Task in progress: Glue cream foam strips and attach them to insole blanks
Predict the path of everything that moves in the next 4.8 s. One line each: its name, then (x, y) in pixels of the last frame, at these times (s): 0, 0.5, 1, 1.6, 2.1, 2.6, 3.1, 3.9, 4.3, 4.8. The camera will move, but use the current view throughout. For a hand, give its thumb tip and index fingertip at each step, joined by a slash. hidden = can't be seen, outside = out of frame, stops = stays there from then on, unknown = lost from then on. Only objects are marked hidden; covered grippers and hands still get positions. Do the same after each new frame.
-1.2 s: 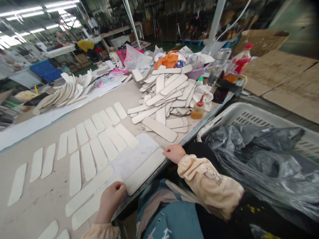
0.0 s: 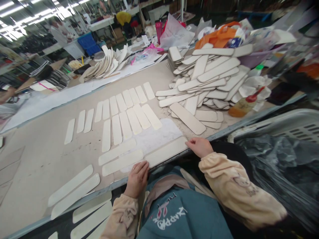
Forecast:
beige insole blank: hidden hidden hidden hidden hidden hidden (168, 155) (161, 160) stops
left hand: (148, 170)/(150, 164) (143, 164)/(143, 159) (146, 160)/(147, 160) (147, 161)/(146, 160) (147, 161)/(145, 159) (147, 162)/(147, 159) (147, 162)/(147, 158) (160, 171)/(157, 157) (154, 172)/(151, 161) (147, 168)/(141, 158)
right hand: (187, 143)/(189, 146) (187, 143)/(190, 146) (187, 143)/(190, 146) (188, 141)/(190, 145) (188, 142)/(190, 146) (190, 139)/(194, 142) (164, 163)/(165, 146) (178, 153)/(178, 140) (184, 146)/(186, 134) (184, 136)/(180, 128)

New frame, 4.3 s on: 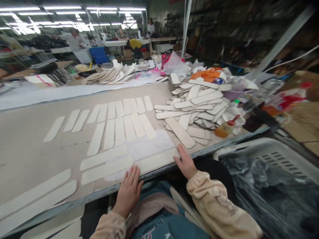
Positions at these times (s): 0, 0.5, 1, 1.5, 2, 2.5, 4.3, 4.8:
cream foam strip: (157, 161) (158, 158) (168, 141) (168, 141) (161, 149) (157, 154) (158, 152) (158, 141)
beige insole blank: (157, 162) (158, 160) (173, 142) (174, 143) (166, 151) (162, 155) (162, 152) (163, 140)
left hand: (142, 182)/(141, 169) (137, 176)/(132, 164) (153, 150)/(146, 146) (156, 150)/(156, 146) (150, 159)/(147, 156) (147, 166)/(147, 158) unknown
right hand: (176, 157)/(178, 146) (177, 147)/(174, 139) (195, 135)/(187, 128) (195, 133)/(191, 128) (183, 140)/(180, 134) (178, 142)/(176, 136) (175, 140)/(176, 144) (181, 128)/(180, 131)

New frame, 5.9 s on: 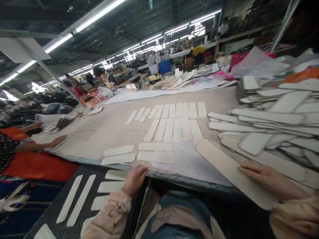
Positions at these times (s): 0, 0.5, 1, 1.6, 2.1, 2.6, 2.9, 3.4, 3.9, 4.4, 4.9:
cream foam strip: (119, 151) (119, 151) (113, 152) (124, 140) (155, 146) (211, 157) (213, 168) (210, 169) stops
beige insole blank: (234, 173) (212, 174) (204, 171) (210, 169) (215, 174) stops
left hand: (147, 171)/(149, 170) (132, 157)/(133, 157) (130, 150)/(130, 152) (124, 138)/(124, 138) unknown
right hand: (237, 168)/(233, 165) (220, 168)/(215, 166) (215, 164)/(213, 160) (228, 160)/(224, 156) (227, 159)/(220, 160) (247, 162)/(240, 164) (246, 170)/(246, 168) (240, 171)/(243, 172) stops

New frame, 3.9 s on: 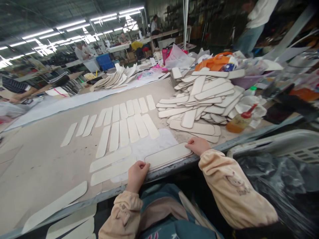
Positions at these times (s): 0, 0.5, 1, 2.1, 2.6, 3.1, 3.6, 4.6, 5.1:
beige insole blank: (169, 160) (169, 160) (169, 160) (169, 160) (171, 156) (164, 159) (163, 159) (167, 157) (172, 154)
left hand: (148, 164)/(146, 168) (149, 171)/(151, 168) (149, 171)/(151, 168) (150, 172)/(151, 169) (149, 173)/(151, 169) (149, 174)/(152, 169) (181, 171)/(172, 153) unknown
right hand: (187, 146)/(189, 146) (187, 146)/(189, 146) (187, 146)/(189, 145) (188, 144)/(190, 145) (150, 174)/(152, 155) (178, 159)/(182, 145) (179, 158)/(182, 145) (180, 156)/(183, 143) (191, 133)/(195, 139)

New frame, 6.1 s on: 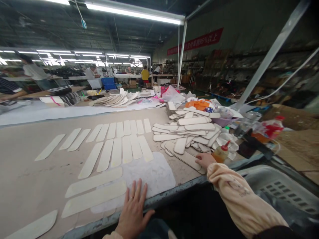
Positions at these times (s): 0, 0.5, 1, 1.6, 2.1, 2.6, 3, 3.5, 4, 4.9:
cream foam strip: (32, 227) (32, 227) (32, 227) outside (92, 201) (149, 173) (158, 182) stops
beige insole blank: (187, 158) (179, 169) (170, 183) (162, 184) stops
left hand: (151, 209)/(147, 186) (128, 216)/(128, 202) (45, 235)/(45, 237) (26, 230)/(25, 233) unknown

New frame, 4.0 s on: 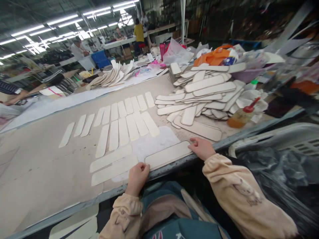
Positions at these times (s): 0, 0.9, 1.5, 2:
left hand: (148, 166)/(147, 171) (149, 173)/(151, 169) stops

